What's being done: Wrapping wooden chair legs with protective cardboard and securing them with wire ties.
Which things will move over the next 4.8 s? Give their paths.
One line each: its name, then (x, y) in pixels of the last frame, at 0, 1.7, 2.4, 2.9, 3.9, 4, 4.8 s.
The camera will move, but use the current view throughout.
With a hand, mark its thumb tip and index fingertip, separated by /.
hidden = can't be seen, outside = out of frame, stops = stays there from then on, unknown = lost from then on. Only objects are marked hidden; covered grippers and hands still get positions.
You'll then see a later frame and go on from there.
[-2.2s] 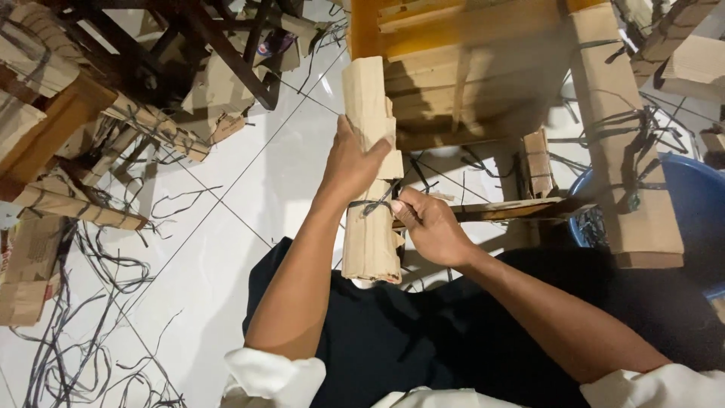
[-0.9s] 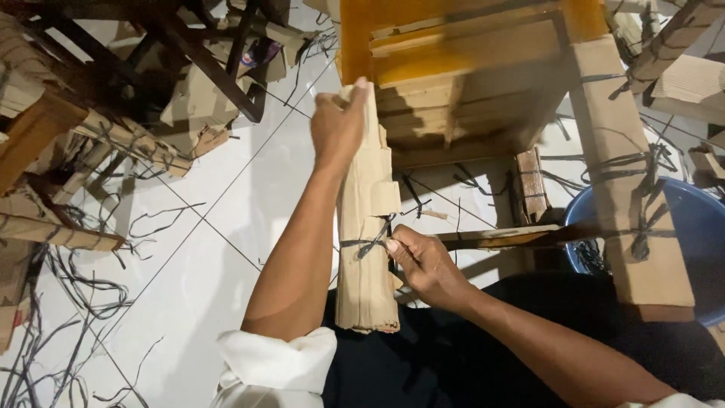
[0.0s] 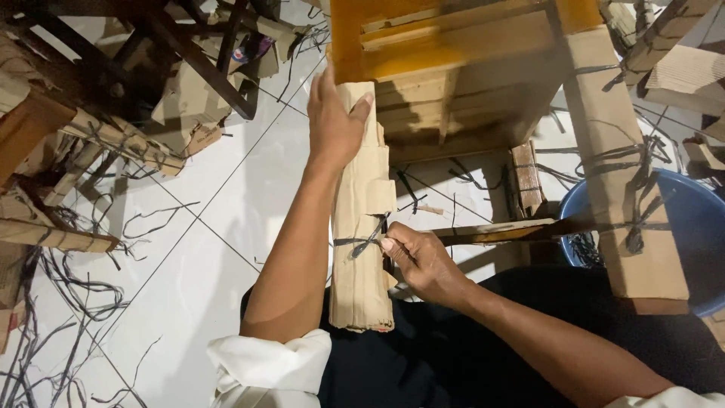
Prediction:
black plastic tie strip: hidden hidden hidden (644, 235) outside outside (567, 111)
rolled cardboard sleeve: (361, 207) (344, 204) (347, 203) (351, 202) (356, 208) stops
left hand: (369, 95)/(329, 68) (369, 107)/(345, 119) (375, 112)/(365, 109) (376, 109)/(362, 113) (372, 108)/(346, 118) (372, 108)/(347, 119) (333, 100)/(308, 79)
right hand: (383, 242)/(401, 259) (587, 285)/(593, 280) (602, 259)/(619, 270) (661, 235)/(653, 237) outside outside (598, 119)/(575, 115)

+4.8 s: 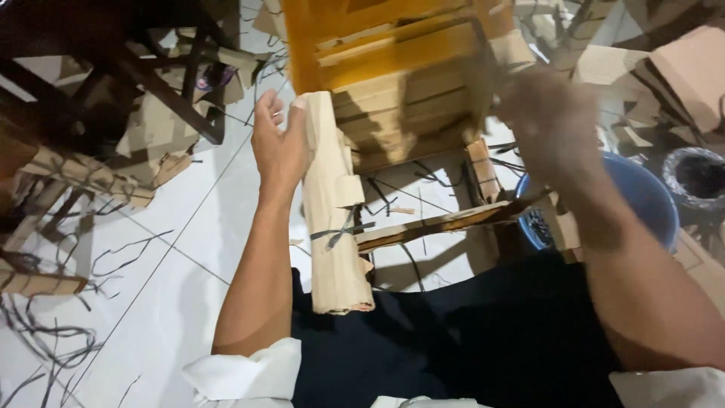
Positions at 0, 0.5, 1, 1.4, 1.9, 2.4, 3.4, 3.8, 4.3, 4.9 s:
black plastic tie strip: (494, 96) (356, 116) (334, 114) (320, 116) (321, 123) (326, 128) (341, 119) (339, 113) (336, 95) (326, 93)
left hand: (297, 106)/(272, 91) (284, 115)/(302, 99) (284, 105)/(301, 130) (273, 118)/(276, 144) (316, 143)/(321, 157) (316, 143)/(317, 150) (341, 126)/(340, 117) (332, 121)/(339, 118) (332, 109)/(339, 113) (324, 102)/(333, 106)
right hand: (518, 100)/(501, 99) (386, 133)/(380, 134) (367, 130)/(366, 134) (359, 110)/(359, 126) (345, 129)/(328, 123) (343, 156)/(324, 142) (360, 134)/(362, 141) (351, 113)/(362, 124) (360, 62)/(346, 79) (328, 123)/(330, 111)

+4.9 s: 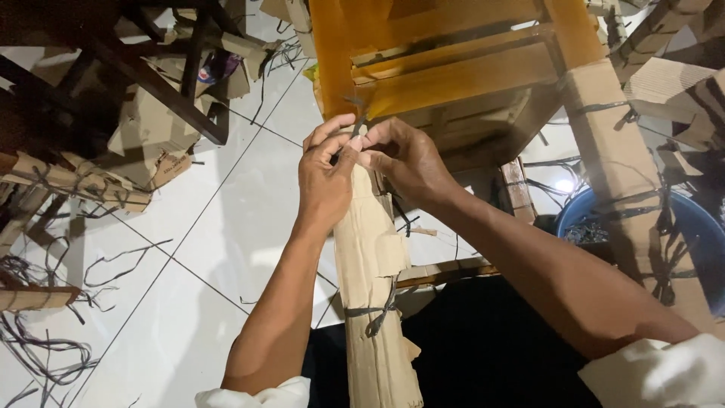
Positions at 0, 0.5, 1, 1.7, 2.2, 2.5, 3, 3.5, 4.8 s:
black plastic tie strip: (359, 125) (362, 131) (368, 138) (356, 148) (361, 154) (363, 145) (358, 153) (360, 146) (375, 140)
left hand: (358, 139)/(367, 143) (357, 136)/(361, 142) (362, 155)/(366, 155) (352, 149)/(355, 145) (356, 159)/(358, 152) (357, 149)/(358, 155) (341, 143)/(342, 154) (344, 133)/(347, 144) (367, 144)/(382, 145)
right hand: (358, 159)/(361, 143) (372, 147)/(377, 148) (369, 145)/(374, 149) (364, 139)/(366, 139) (368, 144)/(369, 150) (365, 141)/(367, 149) (378, 156)/(385, 163) (378, 172)/(374, 170) (401, 144)/(389, 137)

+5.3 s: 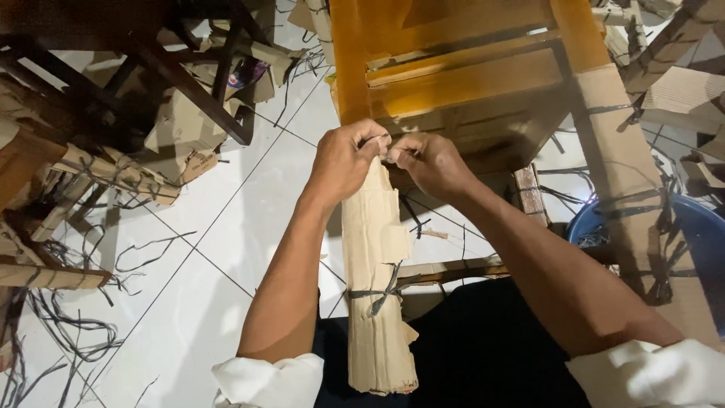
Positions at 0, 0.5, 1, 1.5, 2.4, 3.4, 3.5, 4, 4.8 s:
black plastic tie strip: (385, 147) (390, 141) (391, 129) (394, 128) (378, 132) (381, 151) (380, 151) (384, 154) (377, 152)
left hand: (379, 142)/(392, 140) (385, 144)/(393, 141) (385, 144)/(392, 142) (386, 140)/(388, 142) (374, 152)/(372, 120) (371, 150)/(379, 147) (371, 151)/(377, 149) (375, 152)/(375, 155) (365, 155)/(364, 155)
right hand: (395, 154)/(390, 158) (399, 145)/(398, 149) (404, 133)/(391, 127) (396, 145)/(391, 147) (387, 149)/(381, 136) (388, 145)/(384, 150) (387, 144)/(382, 150) (386, 143)/(382, 147) (390, 147)/(385, 155)

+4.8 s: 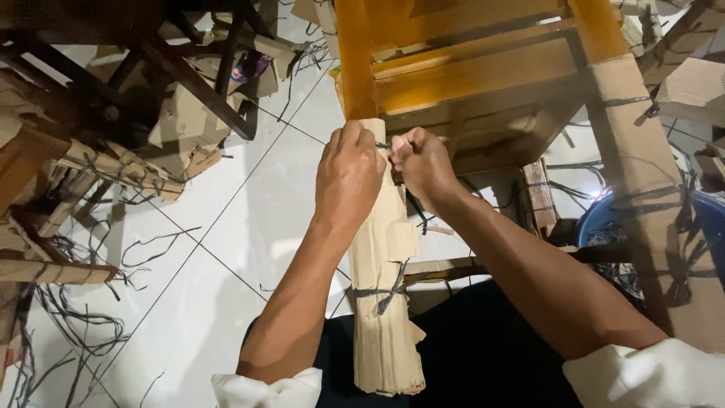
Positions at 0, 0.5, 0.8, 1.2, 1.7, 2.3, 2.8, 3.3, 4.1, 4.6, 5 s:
black plastic tie strip: (383, 146) (368, 146) (364, 142) stops
rolled cardboard sleeve: (381, 253) (379, 251) (378, 254) (375, 253) (376, 248) (376, 249) (376, 241) (373, 241) (373, 236) (369, 241) (368, 241)
left hand: (370, 149)/(369, 149) (369, 161)/(356, 134) (396, 220)/(336, 180) (399, 248)/(373, 204) (398, 245)/(373, 209) (371, 217)/(378, 220) (385, 214)/(379, 206) (401, 229)/(348, 165) (406, 222)/(362, 164) (406, 219)/(369, 162) (404, 225)/(355, 168)
right hand: (395, 140)/(391, 149) (401, 143)/(395, 145) (392, 153)/(402, 141) (348, 188)/(366, 186) (352, 202)/(368, 221) (364, 203)/(367, 220) (384, 214)/(372, 227) (425, 309)/(422, 322) (636, 278)/(627, 276) (604, 267)/(609, 269) (703, 232)/(696, 231)

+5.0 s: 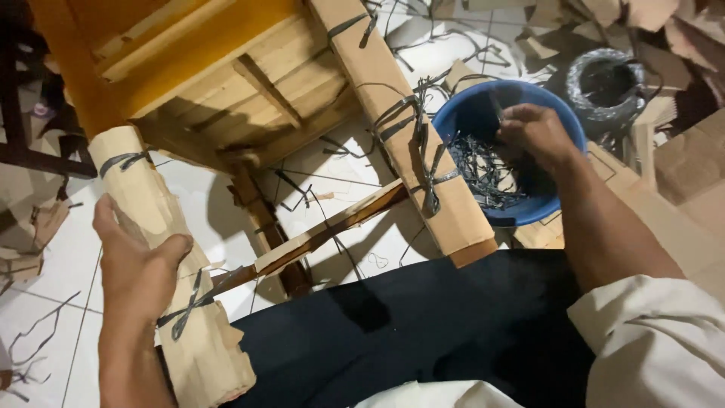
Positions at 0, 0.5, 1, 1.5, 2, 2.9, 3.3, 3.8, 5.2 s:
black plastic tie strip: (497, 109) (496, 88) (254, 232) (159, 241) (178, 213) (201, 198) (194, 202) (190, 215) (161, 199)
rolled cardboard sleeve: (170, 263) (180, 265) (189, 260) (189, 260) (189, 260) (189, 260) (189, 260) (189, 263) (178, 271)
left hand: (181, 237)/(104, 198) (171, 226)/(96, 195) (124, 278)/(116, 222) (125, 260)/(122, 260) (172, 246)/(180, 237) (182, 212)/(197, 212) (211, 215)/(214, 215) (176, 233)/(176, 214) (161, 209)/(170, 207)
right hand: (506, 122)/(502, 122) (498, 70)/(496, 86) (293, 224)/(283, 219) (202, 221)/(211, 218) (221, 206)/(213, 215) (230, 239)/(220, 211) (233, 243)/(230, 210) (210, 195)/(219, 213) (171, 210)/(172, 203)

